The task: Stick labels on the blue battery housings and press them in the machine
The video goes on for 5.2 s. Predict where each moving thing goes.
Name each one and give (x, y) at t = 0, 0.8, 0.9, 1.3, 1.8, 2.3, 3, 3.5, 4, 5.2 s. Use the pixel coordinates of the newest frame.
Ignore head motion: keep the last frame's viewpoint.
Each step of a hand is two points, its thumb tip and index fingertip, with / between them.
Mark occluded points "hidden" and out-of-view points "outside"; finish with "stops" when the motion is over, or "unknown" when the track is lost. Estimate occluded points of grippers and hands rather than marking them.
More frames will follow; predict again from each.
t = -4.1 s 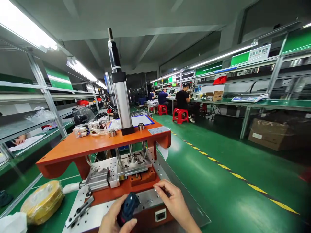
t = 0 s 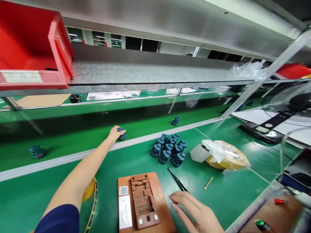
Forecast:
blue battery housing: (121, 134) (136, 189) (138, 196) (145, 186) (141, 196) stops
black tweezers: (178, 181) (178, 181) (178, 181) (178, 181) (178, 181) (180, 187) (189, 181) (137, 176) (121, 177) (157, 172)
yellow label roll: (90, 197) (90, 197) (90, 197) (90, 197) (90, 197) (90, 197) outside outside outside outside
clear hinged jig lid: hidden outside outside outside outside (148, 218) (148, 223) stops
left hand: (126, 128)/(125, 128) (146, 185)/(141, 171) (143, 180)/(142, 174) (127, 199)/(128, 196) outside (131, 219)/(132, 203) (94, 186)/(92, 178) (86, 204)/(81, 206) (87, 215)/(84, 215) outside

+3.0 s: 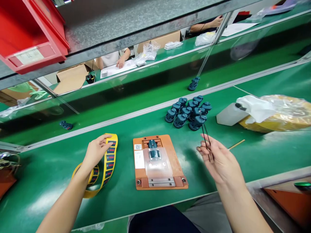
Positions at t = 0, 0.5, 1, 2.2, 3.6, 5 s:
black tweezers: (207, 140) (145, 134) (130, 135) (167, 131) (186, 122) (207, 155)
clear hinged jig lid: (158, 165) (158, 165) (158, 165) (158, 165) (158, 165) (168, 208)
left hand: (114, 143)/(113, 138) (108, 151)/(107, 153) (110, 157)/(109, 157) (154, 188)/(158, 175) (166, 189)/(161, 157) (150, 206)/(162, 203)
right hand: (210, 140)/(203, 138) (134, 141)/(133, 138) (117, 144)/(122, 140) (160, 139)/(163, 138) (173, 129)/(175, 128) (163, 159)/(153, 157)

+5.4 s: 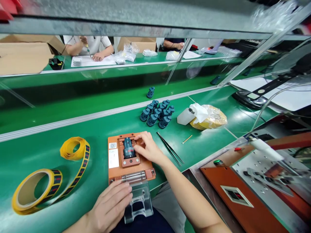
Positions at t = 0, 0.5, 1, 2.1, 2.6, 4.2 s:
blue battery housing: (128, 148) (143, 147) (163, 147) (147, 150) (152, 144) (162, 143)
left hand: (120, 201)/(132, 194) (139, 132)/(140, 127) (157, 135)/(157, 127) (149, 133)/(146, 141) (150, 128)/(149, 132) (167, 151)/(155, 127)
right hand: (131, 147)/(131, 141) (138, 159)/(143, 141) (160, 148)/(158, 150) (151, 150)/(142, 148) (151, 156)/(152, 137) (159, 156)/(167, 141)

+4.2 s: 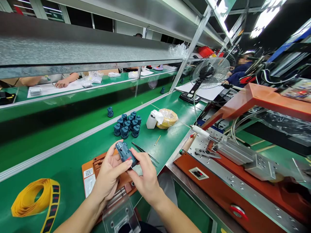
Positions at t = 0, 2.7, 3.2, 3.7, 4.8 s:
blue battery housing: (126, 154) hidden hidden (300, 228) (304, 229)
right hand: (131, 166)/(131, 150) outside unknown

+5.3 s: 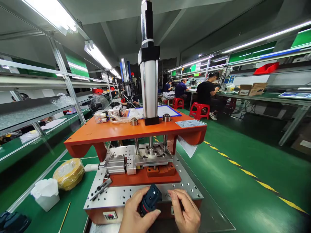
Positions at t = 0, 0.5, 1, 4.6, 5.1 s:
blue battery housing: hidden hidden (156, 161) (42, 163) (42, 163)
right hand: (175, 194)/(169, 194) (174, 194)/(169, 194) (163, 166)/(158, 157) unknown

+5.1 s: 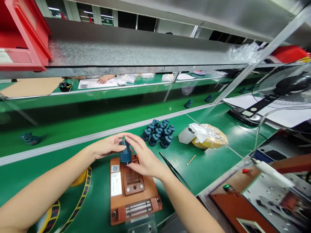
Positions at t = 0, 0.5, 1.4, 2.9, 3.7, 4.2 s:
blue battery housing: (125, 152) (133, 172) stops
black tweezers: (174, 170) (174, 170) (171, 167) (102, 158) (122, 150) (144, 149)
yellow label roll: (51, 217) (51, 217) (51, 217) outside (37, 231) (57, 219)
left hand: (128, 146)/(133, 134) (110, 231)/(115, 220) (110, 185)/(111, 174) (74, 188)/(72, 185) (87, 168)/(84, 171) (98, 165)/(91, 155)
right hand: (130, 161)/(126, 139) (134, 189)/(126, 160) (174, 173)/(175, 167) (88, 172)/(94, 164) (108, 162)/(112, 159) (138, 159)/(140, 158)

